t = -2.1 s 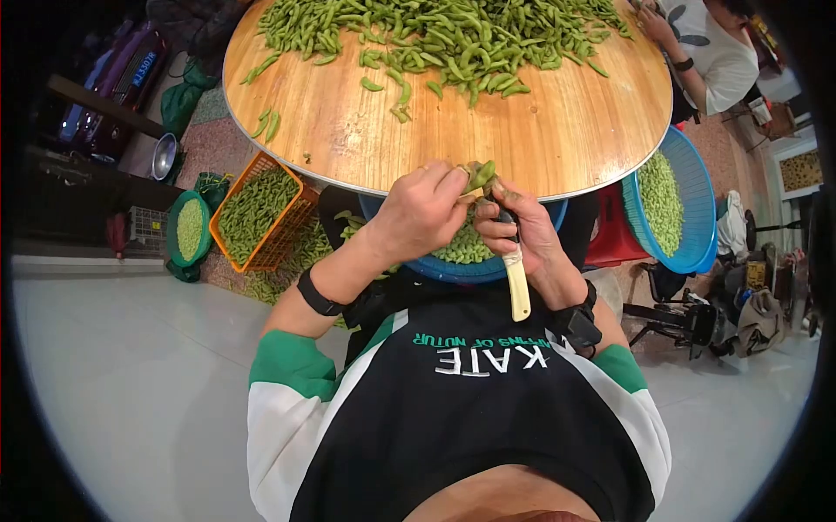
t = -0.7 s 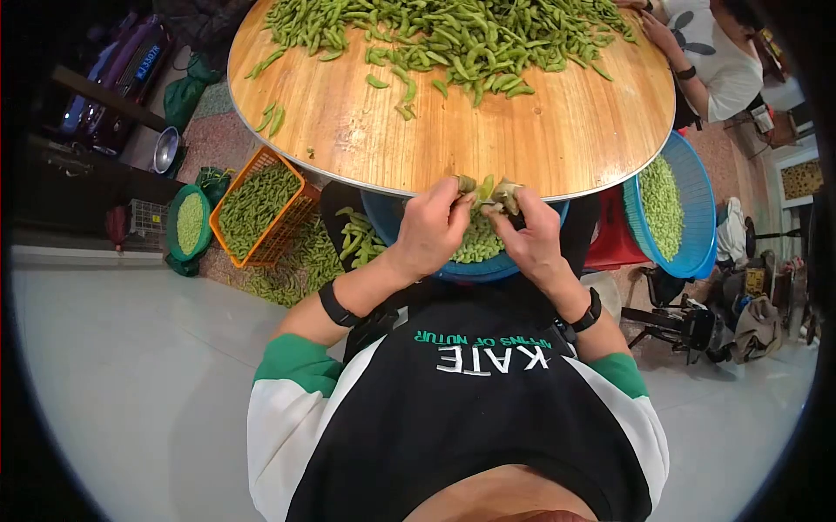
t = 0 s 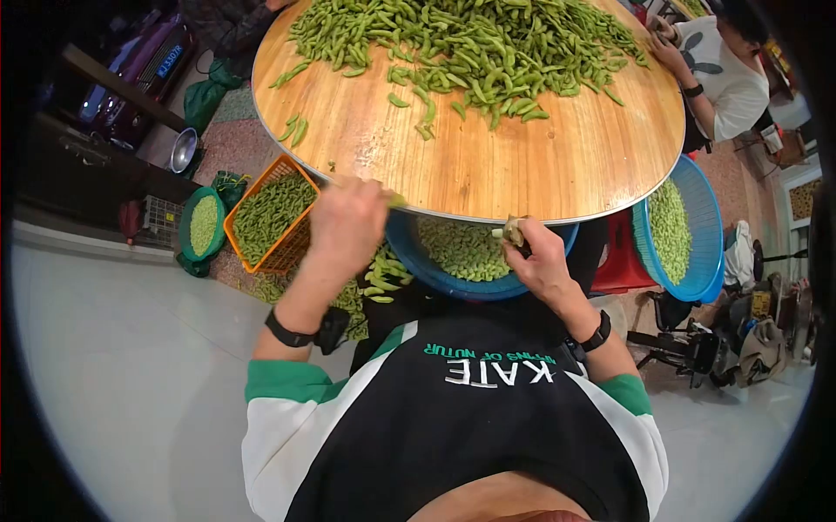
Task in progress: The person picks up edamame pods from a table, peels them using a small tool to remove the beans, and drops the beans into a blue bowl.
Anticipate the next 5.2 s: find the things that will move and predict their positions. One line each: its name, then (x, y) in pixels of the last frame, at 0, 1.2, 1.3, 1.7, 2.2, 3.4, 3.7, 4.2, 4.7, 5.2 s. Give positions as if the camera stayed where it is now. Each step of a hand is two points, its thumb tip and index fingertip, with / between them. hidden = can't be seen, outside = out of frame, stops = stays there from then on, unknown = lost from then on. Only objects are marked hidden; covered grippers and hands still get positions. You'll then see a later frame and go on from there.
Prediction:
small knife with cream handle: hidden (514, 277) (513, 278) (514, 280) (519, 277) (533, 276) hidden hidden hidden hidden
green edamame pod: (398, 100) (495, 194) (494, 196) (490, 202) (492, 208) (499, 217) (503, 222) (500, 214) hidden hidden
left hand: (386, 196)/(376, 200) (481, 201)/(481, 191) (481, 204)/(481, 196) (476, 206)/(470, 192) (482, 207)/(472, 181) (494, 212)/(493, 213) (496, 231)/(495, 222) (494, 224)/(490, 207) (380, 176)/(372, 174) (435, 121)/(428, 112)
right hand: (504, 243)/(517, 235) (507, 206)/(485, 196) (506, 208)/(483, 197) (500, 223)/(478, 197) (504, 223)/(482, 204) (510, 221)/(508, 201) (510, 227)/(519, 211) (500, 241)/(509, 231) (523, 232)/(524, 217) (512, 221)/(514, 206)

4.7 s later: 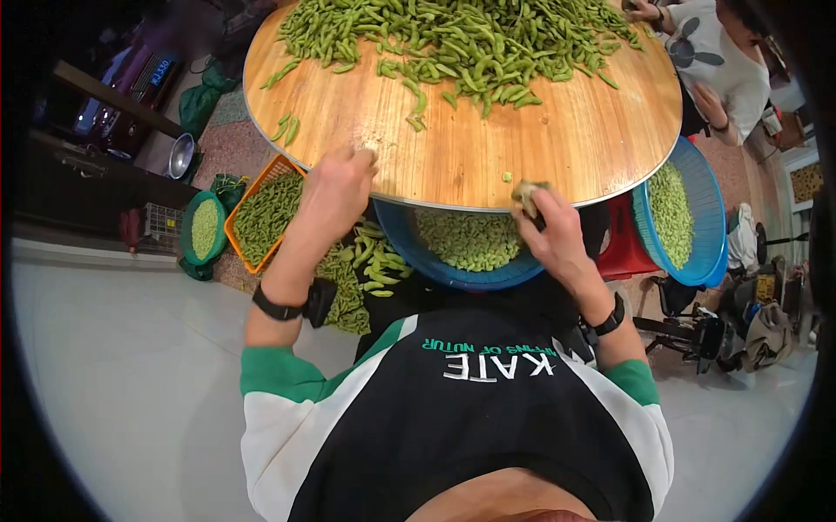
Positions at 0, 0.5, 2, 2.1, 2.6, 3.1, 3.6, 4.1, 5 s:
green edamame pod: (421, 102) hidden (499, 191) (495, 192) (489, 196) (485, 201) (487, 209) (486, 219) (439, 176)
left hand: (371, 170)/(364, 168) (425, 112)/(417, 104) (487, 198)/(493, 197) (484, 197)/(489, 200) (476, 202)/(480, 203) (475, 207)/(485, 207) (474, 210)/(479, 212) (479, 222)/(478, 229) (426, 190)/(430, 180)
right hand: (519, 219)/(519, 205) (507, 209)/(508, 194) (513, 203)/(494, 195) (514, 204)/(493, 196) (508, 207)/(486, 194) (494, 216)/(482, 195) (498, 220)/(485, 222) (497, 218)/(491, 220) (519, 228)/(516, 223)

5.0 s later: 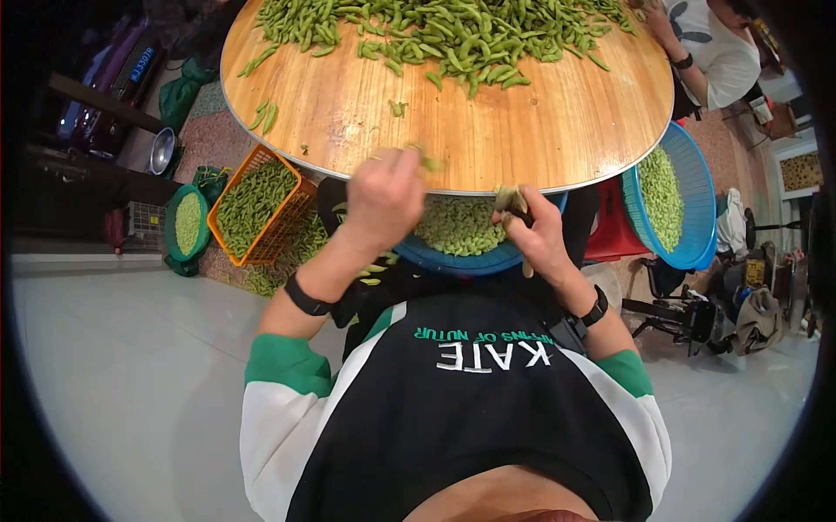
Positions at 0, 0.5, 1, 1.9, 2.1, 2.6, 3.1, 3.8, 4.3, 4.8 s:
small knife with cream handle: (526, 258) (543, 255) (543, 240) (552, 235) (539, 232) (512, 240) (510, 245) (513, 251) (517, 252) (521, 252)
green edamame pod: (425, 159) (395, 138) (395, 138) hidden hidden hidden hidden hidden hidden hidden
green edamame pod: (395, 67) (395, 67) (395, 67) hidden hidden (487, 158) (487, 165) (487, 170) (492, 185) (478, 209)
left hand: (411, 174)/(415, 165) (502, 207)/(509, 198) (464, 185)/(473, 175) (398, 60)/(383, 63) (410, 83)/(399, 79) (478, 166)/(478, 161) (475, 171)/(474, 171) (480, 188)/(467, 190) (474, 200)/(467, 200) (462, 225)/(452, 223)
right hand: (509, 213)/(506, 207) (531, 205)/(529, 197) (531, 186)/(532, 174) (537, 180)/(532, 164) (529, 176)/(518, 159) (499, 182)/(477, 162) (494, 191)/(477, 178) (499, 190)/(481, 170) (493, 196)/(502, 176) (486, 208)/(489, 196)

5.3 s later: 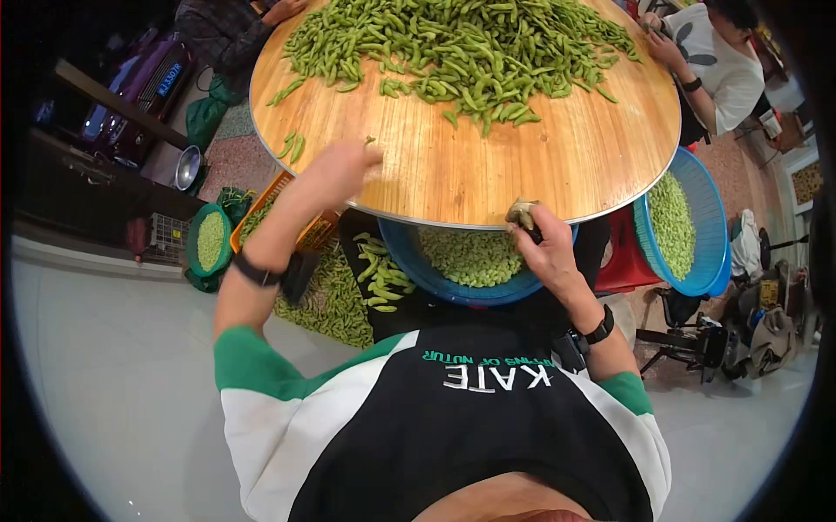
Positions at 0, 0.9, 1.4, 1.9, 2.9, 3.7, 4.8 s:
green edamame pod: hidden (478, 129) (508, 187) (499, 193) (502, 204) (496, 226) (501, 242)
left hand: (361, 172)/(368, 168) (466, 137)/(462, 134) (475, 201)/(485, 195) (487, 207)/(490, 207) (487, 215)/(486, 206) (487, 239)/(488, 233) (498, 262)/(499, 247)
right hand: (512, 229)/(516, 222) (520, 203)/(508, 176) (530, 194)/(499, 180) (520, 211)/(495, 195) (519, 214)/(502, 205) (504, 234)/(510, 212) (514, 253)/(518, 237)

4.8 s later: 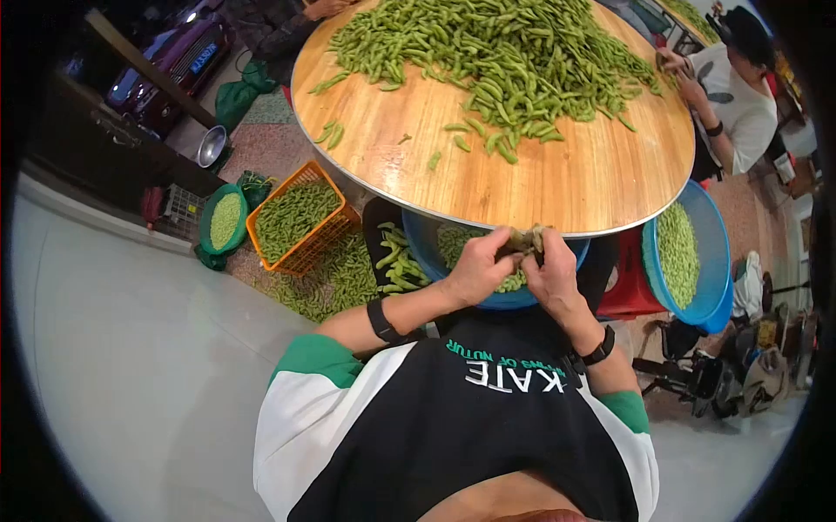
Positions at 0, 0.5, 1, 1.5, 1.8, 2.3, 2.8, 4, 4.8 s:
small knife with cream handle: hidden hidden (547, 288) (557, 264) (557, 270) (539, 280) (540, 280) (544, 272) (533, 281)
green edamame pod: (462, 144) (462, 144) (462, 144) (462, 144) (482, 163) (520, 204) (523, 210) hidden hidden
green edamame pod: (456, 127) (456, 127) (456, 127) (456, 127) (456, 127) (456, 127) (456, 127) hidden (516, 206)
left hand: (515, 260)/(518, 247) (419, 182)/(410, 175) (449, 171)/(447, 173) (425, 151)/(420, 146) (463, 144)/(454, 142) (513, 206)/(512, 210) (513, 210)/(516, 212) (457, 121)/(461, 114) (510, 209)/(510, 201)
right hand: (530, 255)/(537, 239) (520, 254)/(525, 242) (527, 237)/(521, 217) (550, 211)/(546, 191) (547, 214)/(543, 198) (534, 220)/(515, 214) (535, 228)/(521, 214) (535, 218)/(527, 200) (526, 225)/(510, 222)

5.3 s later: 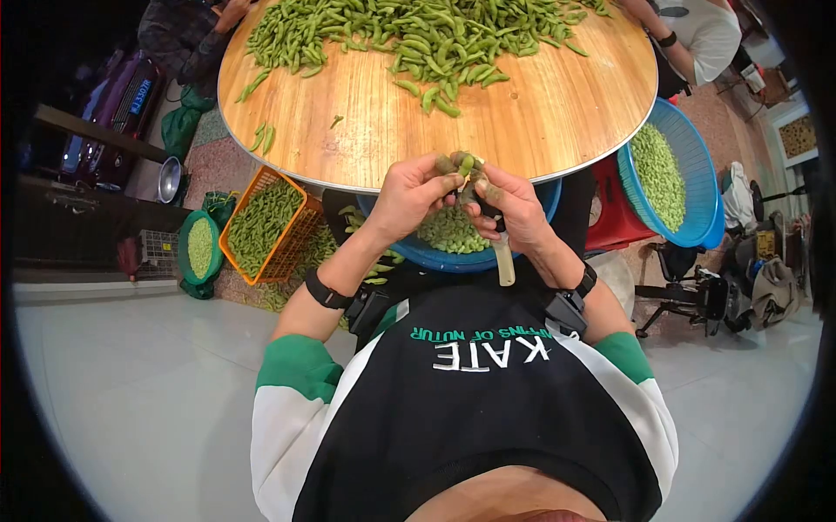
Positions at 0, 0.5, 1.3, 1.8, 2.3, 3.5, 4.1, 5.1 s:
small knife with cream handle: (503, 243) (510, 248) (507, 248) (519, 251) (516, 253) (508, 266) stops
green edamame pod: (466, 167) (469, 172) (468, 182) (468, 202) (460, 206) (448, 199) (453, 203) (452, 192)
left hand: (455, 179)/(461, 181) (459, 182)/(463, 182) (461, 197)/(458, 203) (466, 220)/(460, 227) (454, 214)/(449, 220) (448, 213)/(451, 203) (452, 220)/(454, 207) (462, 190)/(450, 171)
right hand: (484, 180)/(459, 176) (486, 190)/(467, 184) (485, 189)/(472, 188) (475, 211)/(475, 208) (478, 212)/(473, 213) (478, 202)/(453, 191) (479, 205)/(454, 192) (481, 204)/(464, 196)

